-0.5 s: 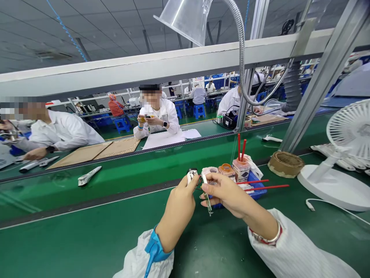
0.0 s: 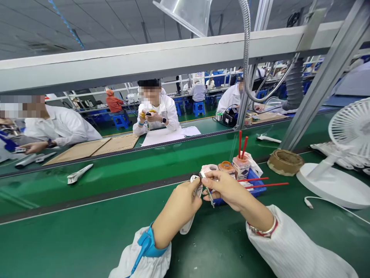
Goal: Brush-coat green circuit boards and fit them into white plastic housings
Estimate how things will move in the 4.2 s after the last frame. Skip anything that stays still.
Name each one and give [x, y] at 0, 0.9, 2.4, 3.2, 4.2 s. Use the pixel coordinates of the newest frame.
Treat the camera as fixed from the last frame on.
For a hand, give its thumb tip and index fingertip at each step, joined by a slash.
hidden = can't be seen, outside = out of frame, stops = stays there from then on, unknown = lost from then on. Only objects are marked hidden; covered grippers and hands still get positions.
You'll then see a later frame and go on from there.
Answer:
white plastic housing with wired green circuit board: [191, 205] [203, 199] [217, 194] [216, 190] [198, 181]
left hand: [195, 196]/[205, 185] [193, 183]/[201, 185] [204, 183]/[193, 166] [199, 179]/[191, 164] [192, 175]/[183, 160]
right hand: [201, 180]/[201, 181] [197, 192]/[195, 173] [203, 190]/[197, 174] [200, 191]/[199, 174] [199, 188]/[205, 191]

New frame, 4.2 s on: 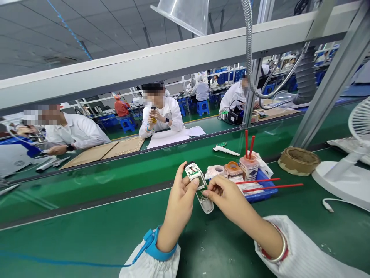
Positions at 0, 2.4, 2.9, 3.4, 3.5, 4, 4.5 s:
white plastic housing with wired green circuit board: [199, 188] [221, 138] [169, 148] stops
white plastic housing with wired green circuit board: [225, 150] [225, 150] [225, 150] [180, 162] [179, 166] [177, 182] [168, 186]
long red-handled brush: [249, 182] [249, 182] [249, 182] [249, 182] [250, 179] [234, 172] [230, 172]
left hand: [196, 178]/[187, 162] [211, 139]/[207, 138] [188, 164]/[186, 169] [175, 155]/[176, 155] [172, 159]/[173, 158] [178, 175]/[177, 165] [177, 177]/[178, 168]

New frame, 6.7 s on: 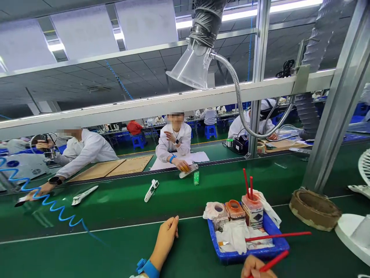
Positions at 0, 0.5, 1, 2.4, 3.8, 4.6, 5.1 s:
long red-handled brush: [270, 244] [257, 256] [248, 264] [245, 269] hidden hidden [241, 277]
left hand: [180, 214]/[177, 231] [179, 215]/[180, 228] [176, 213]/[177, 209] [177, 215]/[179, 214] [180, 217]/[181, 222] stops

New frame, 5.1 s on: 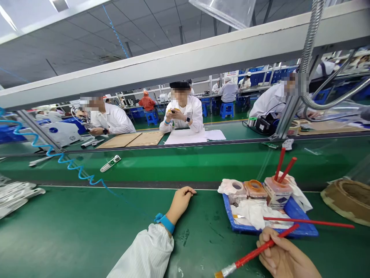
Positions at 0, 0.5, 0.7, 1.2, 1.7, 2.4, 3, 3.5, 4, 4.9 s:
white plastic housing with wired green circuit board: [287, 144] [287, 144] [287, 144] [287, 144] [287, 144] [287, 144] [286, 133] hidden hidden hidden
long red-handled brush: [259, 250] [259, 250] [259, 250] [258, 250] [260, 249] [278, 237] [362, 230] [360, 226] [319, 221] [314, 186]
left hand: [193, 189]/[194, 193] [192, 191]/[195, 193] [191, 192]/[195, 193] [191, 193]/[195, 193] [190, 193]/[196, 193] [192, 181]/[195, 182] [260, 142]/[258, 144] unknown
right hand: [270, 232]/[268, 240] [269, 232]/[266, 239] [269, 231]/[267, 240] [270, 232]/[268, 240] [269, 232]/[267, 239] [301, 221]/[297, 228] outside outside [358, 212]/[358, 222] [348, 180]/[344, 187]

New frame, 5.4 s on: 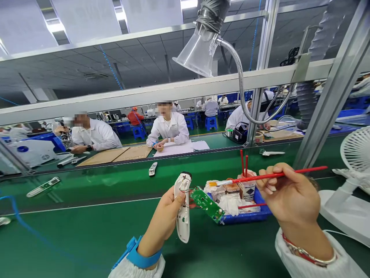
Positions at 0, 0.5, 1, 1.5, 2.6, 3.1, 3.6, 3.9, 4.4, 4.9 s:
white plastic housing with wired green circuit board: [183, 207] [182, 212] [177, 207] [179, 205] [173, 191] [178, 181] [181, 174] [182, 171] stops
white plastic housing with wired green circuit board: [273, 153] [273, 153] [273, 153] [273, 153] [273, 153] [273, 153] [261, 130] [234, 133] [198, 188] [196, 195]
long red-handled brush: [266, 176] [263, 207] [266, 173] [243, 174] [288, 183] [301, 195] [313, 185] [305, 174] [263, 180] [257, 190]
left hand: [186, 189]/[190, 190] [187, 192]/[188, 191] [182, 185]/[183, 187] [187, 187]/[187, 186] [177, 179]/[179, 177] [219, 147]/[219, 148] [224, 149]/[223, 149] [203, 149]/[204, 149] [200, 168]/[200, 167] [201, 173]/[201, 173]
right hand: [283, 168]/[281, 174] [285, 212]/[273, 209] [248, 172]/[247, 180] [231, 174]/[232, 182] [276, 179]/[271, 183] [336, 194]/[324, 196] [326, 181]/[317, 185] [306, 173]/[301, 172] [265, 180]/[264, 179] [264, 192]/[257, 191]

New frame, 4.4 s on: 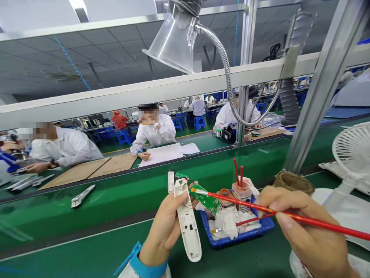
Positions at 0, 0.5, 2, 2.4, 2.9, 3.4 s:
white plastic housing with wired green circuit board: [187, 220] [185, 230] [175, 190] [171, 199] [167, 220] [170, 223]
long red-handled brush: [272, 212] [269, 235] [251, 194] [226, 216] [240, 215] [236, 213]
left hand: [189, 191]/[188, 188] [189, 201]/[190, 199] [166, 172]/[169, 172] [161, 181]/[163, 179] [168, 195]/[162, 176] [173, 199]/[164, 175]
right hand: [274, 211]/[273, 212] [278, 237]/[271, 241] [249, 182]/[253, 193] [229, 203]/[233, 211] [241, 208]/[236, 217] [249, 209]/[245, 216]

